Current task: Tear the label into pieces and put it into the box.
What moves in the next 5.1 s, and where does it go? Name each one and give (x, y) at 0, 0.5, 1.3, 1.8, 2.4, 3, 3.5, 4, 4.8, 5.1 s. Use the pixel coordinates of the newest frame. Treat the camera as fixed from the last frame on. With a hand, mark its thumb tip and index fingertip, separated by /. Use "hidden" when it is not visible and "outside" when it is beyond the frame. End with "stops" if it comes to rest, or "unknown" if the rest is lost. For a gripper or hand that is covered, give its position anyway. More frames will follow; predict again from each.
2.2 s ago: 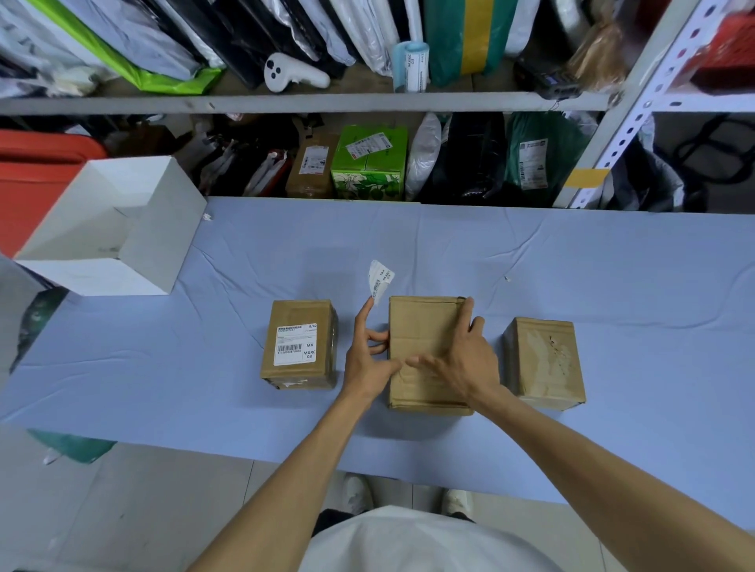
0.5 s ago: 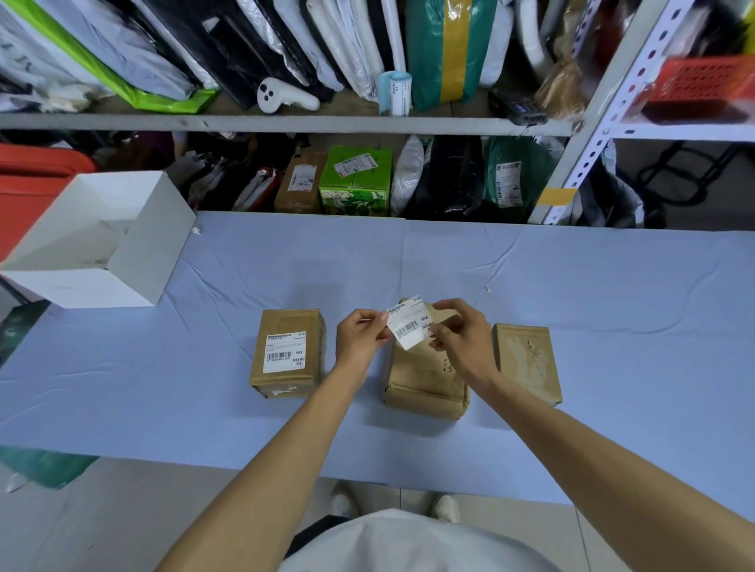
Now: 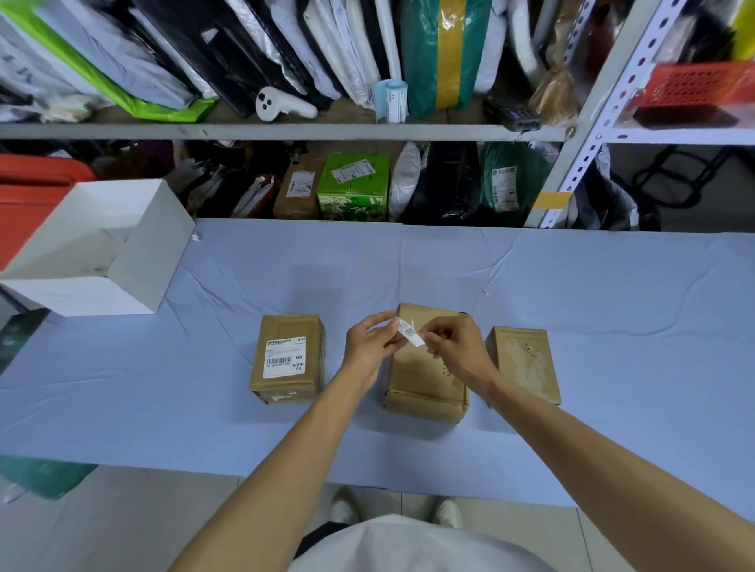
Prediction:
white shipping label: (409, 333) (414, 337) (408, 331) (404, 325) (410, 323) (400, 305) (399, 310) (373, 311) (211, 352) (118, 358)
left hand: (396, 323)/(397, 316) (411, 325)/(411, 328) (406, 325)/(406, 327) (407, 321)/(406, 316) (404, 315)/(408, 324) (395, 306)/(403, 308) (393, 305)/(397, 312) (367, 308)/(368, 311) (210, 357)/(209, 357) (118, 364)/(115, 366)
right hand: (426, 336)/(420, 341) (418, 333)/(414, 327) (421, 334)/(411, 328) (415, 333)/(404, 324) (414, 314)/(412, 318) (408, 305)/(399, 302) (401, 311)/(401, 312) (380, 309)/(375, 309) (216, 353)/(215, 347) (129, 362)/(124, 349)

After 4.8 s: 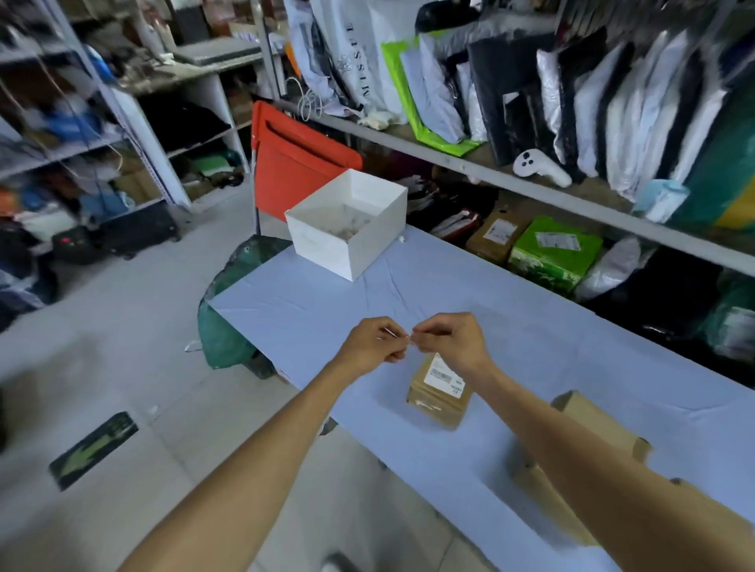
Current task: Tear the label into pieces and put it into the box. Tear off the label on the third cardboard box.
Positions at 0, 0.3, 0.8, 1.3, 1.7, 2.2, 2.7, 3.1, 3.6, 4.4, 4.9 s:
white shipping label: (409, 337) (348, 306) (327, 254) (325, 188) hidden hidden hidden hidden hidden hidden hidden
small brown cardboard box: (442, 387) (442, 387) (442, 387) (442, 387) (442, 387) (442, 387) (442, 387) (442, 387) (445, 368) (439, 382) (441, 381)
left hand: (407, 340)/(404, 340) (346, 310)/(343, 311) (321, 260)/(321, 260) (308, 201)/(312, 195) (304, 199)/(305, 194) (327, 212)/(328, 207) (419, 273)/(419, 266) (431, 316)/(426, 309) (430, 368)/(438, 325) (416, 387)/(427, 350) (417, 387)/(429, 350)
right hand: (414, 340)/(416, 335) (353, 313)/(356, 302) (328, 260)/(331, 251) (334, 190)/(326, 185) (325, 201)/(326, 194) (351, 215)/(354, 202) (445, 287)/(451, 270) (482, 339)/(491, 328) (443, 374)/(472, 349) (434, 410)/(474, 372) (437, 407)/(475, 369)

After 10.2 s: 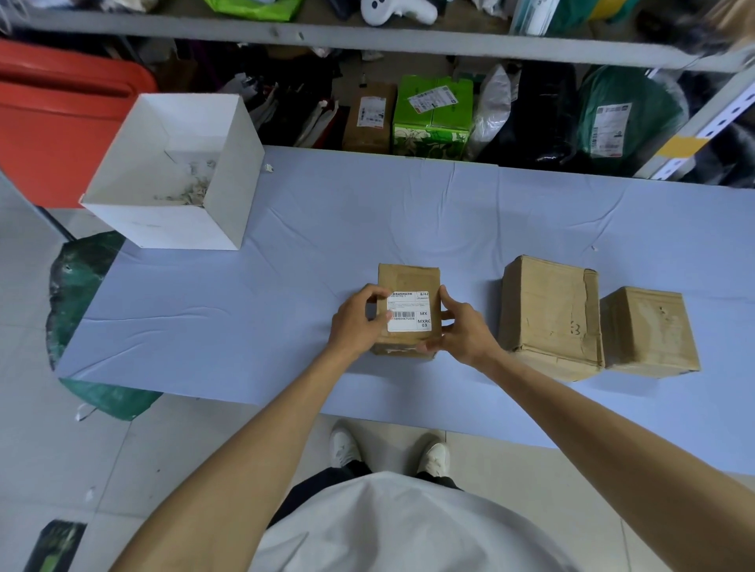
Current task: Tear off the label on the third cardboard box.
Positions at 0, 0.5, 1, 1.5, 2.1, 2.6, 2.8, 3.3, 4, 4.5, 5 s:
left hand: (391, 315)/(390, 297) (387, 294)/(387, 296) (388, 299)/(383, 292) (388, 328)/(381, 297) (395, 301)/(393, 298) (385, 294)/(387, 298) (384, 294)/(386, 297) (387, 293)/(387, 298) (389, 295)/(389, 301) stops

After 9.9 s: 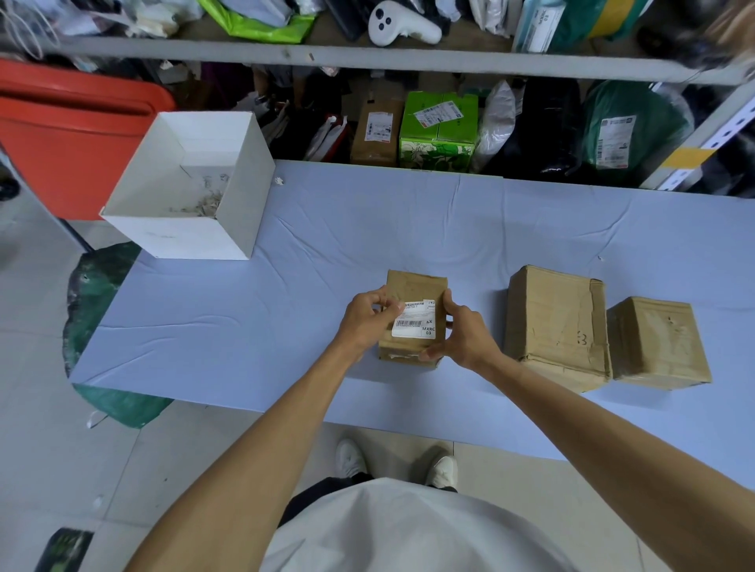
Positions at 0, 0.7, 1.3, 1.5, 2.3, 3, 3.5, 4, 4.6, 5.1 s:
white barcode label: (414, 320) (414, 319) (414, 320) (415, 319) (417, 325) (422, 325) (409, 322) (394, 302) (393, 290) (388, 288)
left hand: (404, 304)/(402, 313) (404, 303)/(406, 310) (404, 304)/(403, 315) (403, 305)/(400, 310) (400, 315)/(396, 317) (404, 323)/(399, 321) (389, 310)/(385, 312) (388, 306)/(379, 303) (394, 313)/(381, 285) (409, 326)/(389, 280)
right hand: (420, 359)/(444, 294) (423, 359)/(443, 296) (421, 360)/(444, 294) (422, 360)/(444, 294) (425, 361)/(449, 291) (426, 362)/(452, 296) (427, 363)/(452, 295) (430, 367)/(453, 295) (431, 366)/(453, 294) (424, 339)/(452, 293)

